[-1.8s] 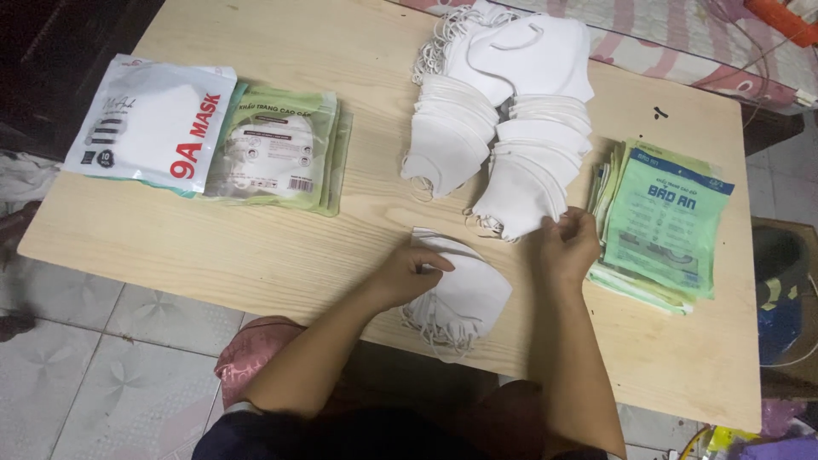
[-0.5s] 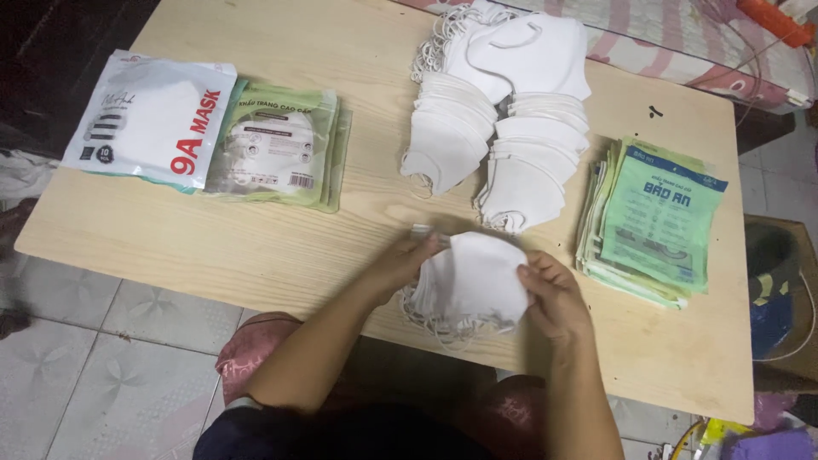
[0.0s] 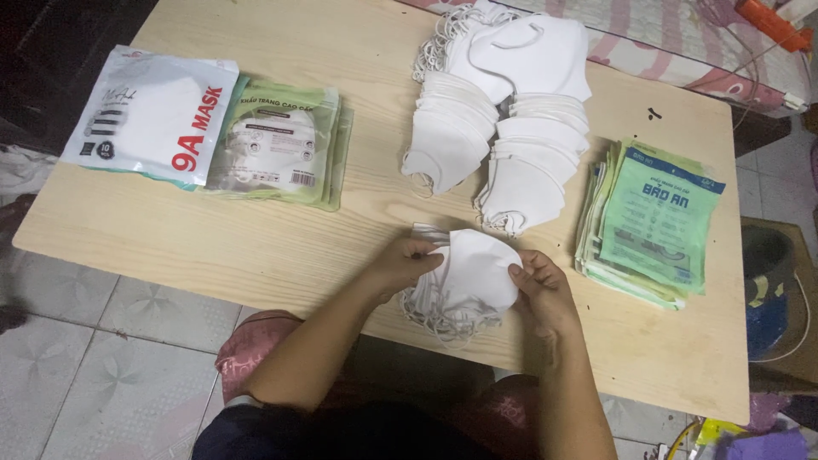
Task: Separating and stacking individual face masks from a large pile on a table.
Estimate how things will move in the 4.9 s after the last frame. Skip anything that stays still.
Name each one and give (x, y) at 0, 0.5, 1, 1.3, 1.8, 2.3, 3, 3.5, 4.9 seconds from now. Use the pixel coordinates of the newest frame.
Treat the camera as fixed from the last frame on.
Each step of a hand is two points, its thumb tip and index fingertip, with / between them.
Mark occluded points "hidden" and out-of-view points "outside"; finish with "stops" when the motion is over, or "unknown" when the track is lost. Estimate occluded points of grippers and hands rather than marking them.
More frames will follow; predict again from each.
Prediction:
small stack of white face masks: (447, 289) (455, 275) (473, 279) (472, 278) (427, 213) (422, 224) (450, 269) stops
bunch of white face masks: hidden hidden hidden hidden (445, 288) (503, 224) (517, 212) hidden hidden
white face mask: hidden hidden hidden hidden hidden hidden (521, 219) (491, 278) hidden
left hand: (441, 258)/(442, 258) (426, 237)/(438, 231) (438, 246)/(459, 241) (444, 248)/(460, 238) (380, 197)/(391, 191) (384, 196)/(396, 191) (438, 241)/(448, 244) stops
right hand: (512, 264)/(510, 258) (534, 268)/(532, 262) (515, 265)/(512, 259) (513, 262)/(512, 255) (445, 284)/(466, 237) (515, 232)/(537, 208) (534, 222)/(544, 221) (501, 257)/(504, 249) (515, 233)/(528, 229)

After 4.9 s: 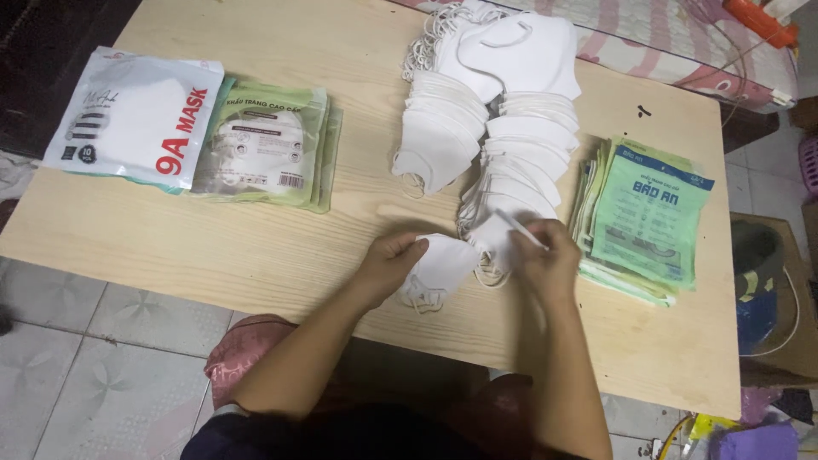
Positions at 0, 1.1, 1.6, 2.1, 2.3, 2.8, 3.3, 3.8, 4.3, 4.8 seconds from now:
small stack of white face masks: (441, 267) (434, 263) (443, 284) (444, 272) (443, 272) (434, 267) (444, 277) (446, 273) (444, 273) (432, 273)
white face mask: (504, 239) (517, 307) (456, 287) hidden hidden hidden hidden hidden hidden hidden
white face mask: hidden hidden hidden (507, 223) (505, 225) (491, 264) (454, 281) hidden hidden hidden
white face mask: hidden hidden hidden hidden hidden hidden hidden (504, 219) (508, 233) (469, 281)
right hand: (505, 233)/(517, 229) (492, 290)/(497, 280) (454, 258)/(455, 256) (509, 236)/(534, 206) (516, 231)/(532, 222) (511, 247)/(520, 239) (461, 257)/(465, 253) (505, 231)/(520, 212) (535, 227)/(544, 228) (483, 263)/(487, 251)

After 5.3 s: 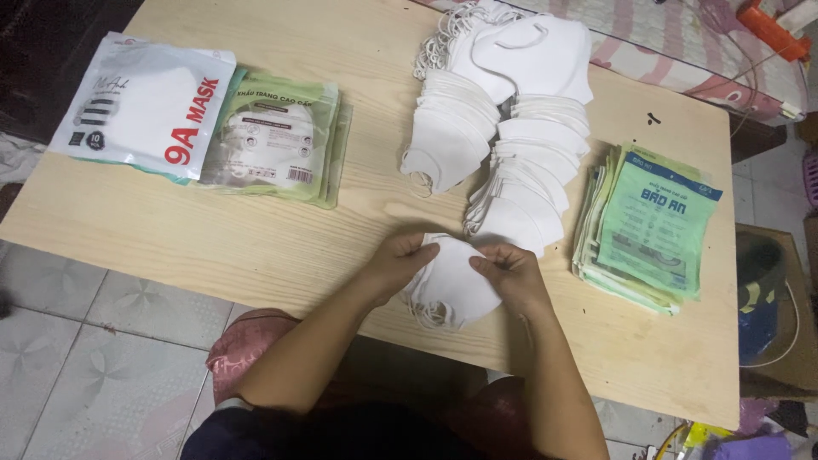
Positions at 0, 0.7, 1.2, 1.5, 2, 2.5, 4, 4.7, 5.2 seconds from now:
white face mask: hidden hidden (513, 221) (501, 237) (501, 268) (463, 276) hidden hidden hidden
white face mask: hidden hidden hidden hidden hidden hidden (511, 213) (517, 238) (468, 273)
left hand: (444, 247)/(448, 253) (437, 245)/(445, 243) (440, 248)/(444, 251) (438, 249)/(443, 247) (435, 246)/(441, 240) (440, 248)/(444, 239) (442, 249)/(449, 252) (437, 235)/(452, 230) (435, 238)/(457, 249)
right hand: (469, 263)/(471, 255) (474, 261)/(472, 255) (509, 234)/(511, 222) (512, 240)/(527, 236) (510, 250)/(519, 242) (482, 253)/(486, 247) (510, 237)/(524, 229) (546, 233)/(556, 230) (488, 258)/(496, 255)

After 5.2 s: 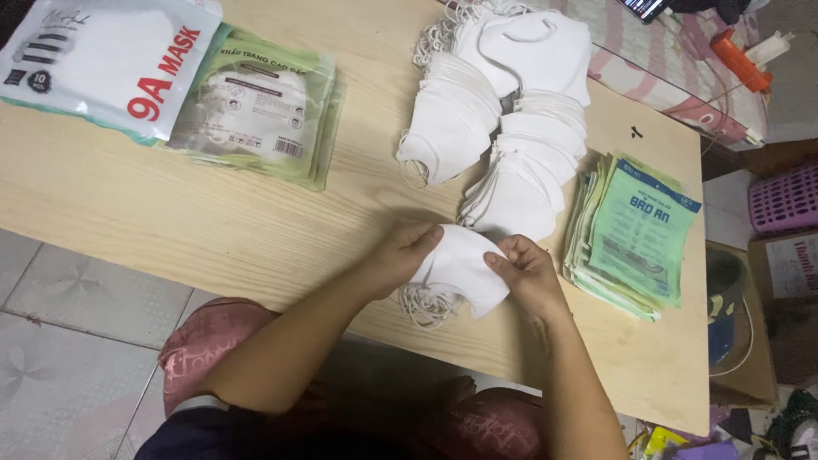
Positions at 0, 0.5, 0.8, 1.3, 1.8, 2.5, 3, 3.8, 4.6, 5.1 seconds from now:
white face mask: hidden (518, 211) (513, 216) (473, 262) hidden hidden hidden hidden hidden hidden
white face mask: hidden hidden hidden hidden (514, 201) (518, 213) (473, 260) hidden hidden hidden
white face mask: hidden hidden hidden hidden hidden hidden hidden (516, 207) (479, 253) (464, 264)
left hand: (439, 228)/(460, 242) (437, 232)/(449, 244) (432, 230)/(435, 248) (436, 225)/(450, 229) (439, 233)/(451, 241) (433, 234)/(440, 240) (435, 229)/(447, 230) stops
right hand: (487, 255)/(496, 252) (521, 229)/(554, 206) (536, 224)/(545, 225) (491, 250)/(497, 250) (508, 234)/(513, 233) (521, 228)/(541, 227) (471, 250)/(484, 249) (513, 230)/(543, 212) (493, 245)/(499, 242) (472, 248)/(483, 253)

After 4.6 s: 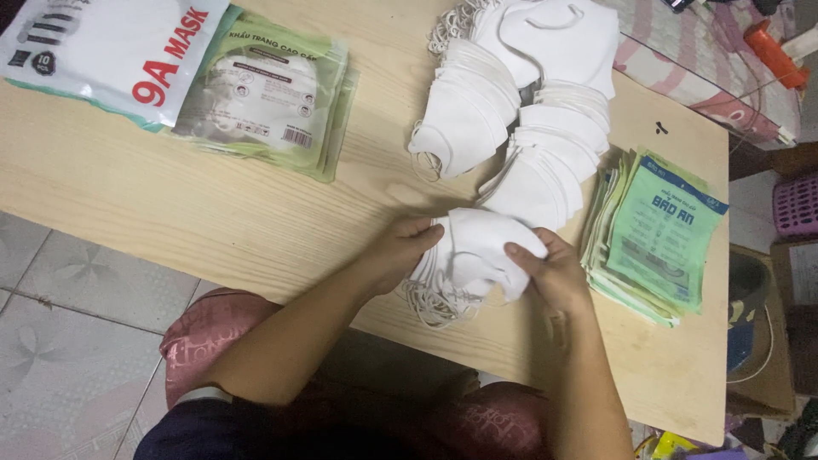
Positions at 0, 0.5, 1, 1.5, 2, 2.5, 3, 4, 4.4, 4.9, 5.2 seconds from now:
white face mask: (492, 250) (476, 261) hidden hidden hidden hidden hidden hidden hidden hidden hidden
white face mask: hidden hidden (521, 206) (513, 239) (472, 264) hidden hidden hidden hidden hidden hidden
white face mask: hidden hidden hidden hidden hidden (522, 206) (542, 222) hidden hidden hidden hidden
white face mask: hidden hidden hidden hidden hidden hidden hidden (528, 199) (536, 203) (523, 246) (488, 252)
left hand: (446, 230)/(458, 233) (445, 228)/(457, 231) (452, 225)/(444, 248) (447, 227)/(445, 246) (452, 226)/(456, 234) (434, 241)/(441, 235) (442, 239)/(459, 221) (445, 230)/(445, 249) (443, 228)/(452, 218) (432, 222)/(444, 226) (445, 216)/(463, 229)
right hand: (506, 242)/(513, 239) (484, 245)/(496, 250) (532, 229)/(557, 216) (541, 229)/(544, 229) (495, 254)/(504, 258) (527, 231)/(559, 211) (562, 229)/(574, 231) (543, 222)/(570, 211) (566, 216)/(576, 218) (557, 239)/(567, 226) (522, 245)/(526, 236)

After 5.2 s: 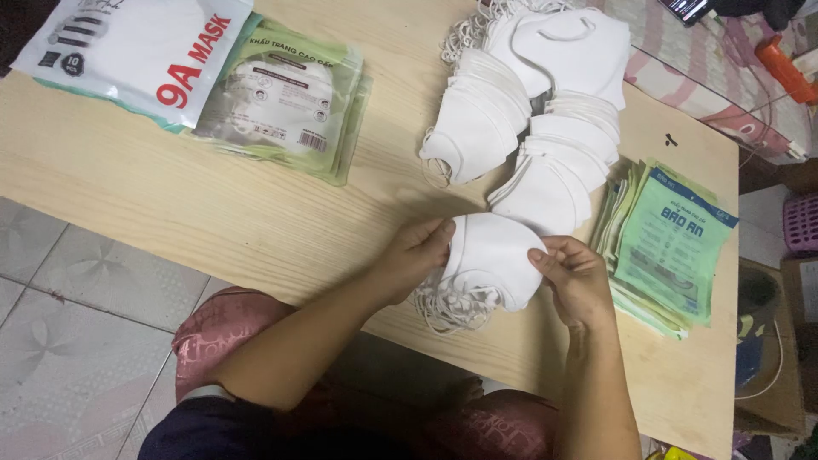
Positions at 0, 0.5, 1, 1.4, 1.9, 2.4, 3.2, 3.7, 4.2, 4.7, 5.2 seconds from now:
small stack of white face masks: (463, 268) (461, 266) (477, 267) (434, 191) (436, 193) (436, 197) (468, 278) (456, 270) (466, 273) (457, 272) (473, 287)
bunch of white face masks: hidden hidden hidden (459, 282) (460, 281) (484, 260) (529, 221) (538, 214) stops
white face mask: (498, 258) (532, 241) (486, 260) hidden hidden hidden hidden hidden hidden hidden hidden
white face mask: hidden hidden hidden hidden hidden hidden (537, 224) (518, 271) (488, 275) (495, 264) (481, 290)
left hand: (457, 221)/(474, 235) (450, 223)/(468, 222) (458, 228)/(471, 229) (387, 160)/(399, 149) (386, 161)/(400, 154) (387, 164)/(399, 156) (451, 246)/(462, 238) (445, 239)/(457, 229) (454, 237)/(472, 236) (454, 239)/(468, 234) (461, 248)/(472, 247)
right hand: (532, 253)/(536, 243) (574, 242)/(576, 236) (521, 245)/(520, 247) (469, 280)/(496, 245) (461, 277)/(481, 229) (488, 261)/(501, 230) (548, 223)/(561, 213) (546, 258)/(556, 243) (499, 259)/(502, 247) (525, 248)/(526, 240) (485, 262)/(485, 256)

